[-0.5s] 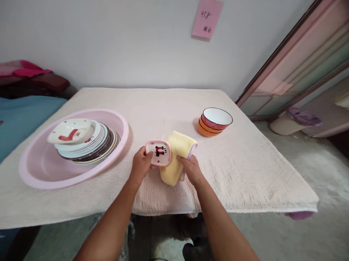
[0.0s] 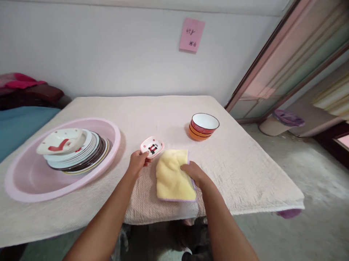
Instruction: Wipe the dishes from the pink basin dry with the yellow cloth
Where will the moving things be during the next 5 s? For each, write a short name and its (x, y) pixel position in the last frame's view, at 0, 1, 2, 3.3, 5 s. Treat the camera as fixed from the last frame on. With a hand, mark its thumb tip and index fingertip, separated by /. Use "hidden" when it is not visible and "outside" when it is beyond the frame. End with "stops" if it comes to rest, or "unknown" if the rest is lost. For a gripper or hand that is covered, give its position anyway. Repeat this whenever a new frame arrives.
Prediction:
small pink square dish with cartoon print: (152, 148) (177, 134) stops
yellow cloth: (174, 175) (172, 175) (172, 175) (183, 152) (154, 160)
small white square dish with red print: (60, 142) (60, 142) hidden (151, 154) hidden
left hand: (150, 152)/(150, 152) (171, 133)/(171, 140) unknown
right hand: (182, 170)/(176, 166) (178, 169)/(174, 167) (174, 165)/(173, 167) (186, 148)/(186, 147) (147, 169)/(149, 165)

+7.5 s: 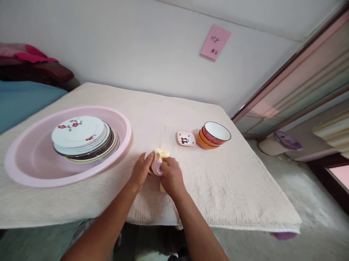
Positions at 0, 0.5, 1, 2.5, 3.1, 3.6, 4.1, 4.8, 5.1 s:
yellow cloth: (160, 162) (166, 157) (173, 166) (164, 169) (162, 178) (179, 162) (168, 157) (170, 157) (165, 177)
small white square dish with red print: (153, 161) (154, 160) (156, 159) (154, 162) (154, 159) (157, 161) (161, 166) (159, 162) (161, 158)
left hand: (154, 153)/(156, 156) (157, 155)/(159, 153) (150, 151)/(158, 153) (159, 158)/(160, 154) (158, 158)/(160, 154) (160, 168)/(156, 153) (161, 171)/(165, 160) (158, 164)/(159, 156) (155, 158)/(158, 158)
right hand: (163, 169)/(159, 169) (162, 172)/(158, 167) (172, 160)/(170, 161) (164, 168)/(161, 164) (162, 170)/(160, 168) (185, 163)/(182, 159) (174, 164)/(170, 154) (173, 160)/(174, 152) (168, 161)/(168, 155)

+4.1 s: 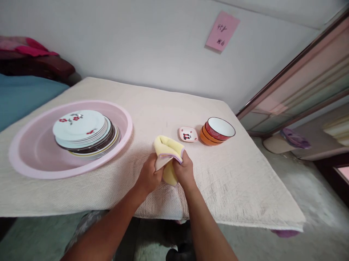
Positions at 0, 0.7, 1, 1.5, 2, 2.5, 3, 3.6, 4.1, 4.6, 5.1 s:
yellow cloth: (169, 152) (171, 152) (166, 173) (173, 154) (169, 169) (170, 170) (167, 178) (167, 166) (169, 172) (167, 187) (173, 176)
small white square dish with red print: (162, 161) (160, 158) (162, 153) (162, 157) (164, 153) (168, 155) (161, 152) (158, 154) (154, 148) (159, 152) (172, 138)
left hand: (162, 166)/(166, 155) (159, 159)/(160, 151) (156, 154)/(159, 153) (154, 156)/(158, 151) (158, 156)/(159, 155) (162, 159)/(163, 159) (159, 159)/(161, 157) (159, 162)/(157, 154) (153, 152)/(154, 150) (157, 155)/(158, 153) (166, 145)/(168, 142)
right hand: (175, 159)/(172, 150) (175, 156)/(175, 148) (169, 156)/(170, 150) (175, 156)/(177, 147) (172, 157)/(173, 149) (174, 157)/(176, 149) (169, 157)/(169, 150) (171, 161)/(171, 156) (172, 165)/(170, 163) (171, 172)/(165, 168) (181, 169)/(175, 166)

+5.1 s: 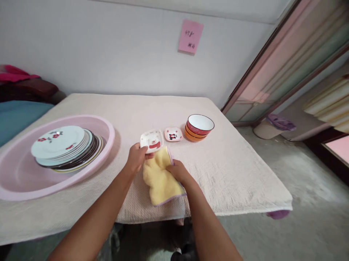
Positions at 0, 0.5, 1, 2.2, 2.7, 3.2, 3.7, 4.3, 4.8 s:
yellow cloth: (161, 178) (160, 179) (160, 180) (160, 176) (159, 175) (159, 176) (164, 169) (167, 161) (140, 159)
small white square dish with red print: (152, 141) (177, 131) (174, 133) stops
round white plate with red flowers: (58, 141) (58, 141) (58, 141) (58, 141) (61, 141) (51, 140) (95, 140) (142, 154) (132, 155)
left hand: (149, 148)/(151, 145) (171, 133)/(169, 132) (170, 134)/(168, 137) (40, 145)/(26, 156) (52, 144)/(40, 153) (37, 140)/(29, 147) (75, 138)/(76, 135) (135, 155)/(136, 148) (136, 162)/(140, 151)
right hand: (168, 170)/(163, 167) (167, 170)/(162, 166) (166, 169)/(162, 166) (165, 168)/(163, 168) (165, 169)/(162, 167) (165, 169)/(162, 168) (167, 159)/(164, 160) (167, 149)/(165, 147) (140, 152)/(138, 148)

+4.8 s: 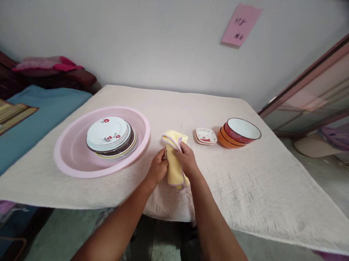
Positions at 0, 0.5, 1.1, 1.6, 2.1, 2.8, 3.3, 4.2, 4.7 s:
yellow cloth: (175, 157) (175, 157) (185, 155) (178, 147) (192, 153) (175, 159) (193, 150) (168, 156) (174, 153)
round white plate with red flowers: (166, 152) (170, 146) (173, 153) (176, 154) (179, 156) (179, 149) (177, 155) (181, 149) (187, 154)
left hand: (170, 160)/(174, 149) (168, 158)/(168, 148) (169, 162)/(173, 148) (174, 166)/(179, 157) (173, 166)/(176, 150) (172, 161)/(171, 148) (173, 162)/(175, 151) (173, 162)/(168, 151) (173, 163)/(175, 155)
right hand: (176, 150)/(172, 146) (179, 166)/(176, 165) (187, 161)/(185, 153) (178, 161)/(176, 148) (194, 154)/(194, 145) (180, 170)/(177, 172) (195, 163)/(193, 158) (174, 169)/(167, 161) (178, 168)/(175, 158)

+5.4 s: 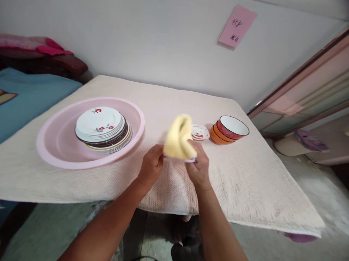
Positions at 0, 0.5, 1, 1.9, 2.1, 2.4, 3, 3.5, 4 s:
yellow cloth: (179, 139) (174, 169) (179, 155) (178, 161) (179, 159) (174, 173) (179, 168) (177, 181) (179, 183)
round white plate with red flowers: (176, 145) (173, 144) (174, 149) (174, 151) (172, 149) (173, 147) (172, 152) (174, 152) (179, 155)
left hand: (164, 155)/(170, 150) (162, 146)/(161, 142) (164, 150)/(162, 140) (163, 148)/(163, 143) (162, 146)/(162, 144) (165, 145)/(165, 144) (164, 147)/(162, 147) (162, 147)/(161, 151) (170, 152)/(171, 152)
right hand: (190, 153)/(188, 142) (177, 156)/(177, 147) (181, 154)/(182, 148) (180, 156)/(182, 147) (181, 155)/(183, 145) (175, 157)/(175, 150) (181, 158)/(182, 147) (179, 161)/(176, 152) (188, 153)/(179, 149)

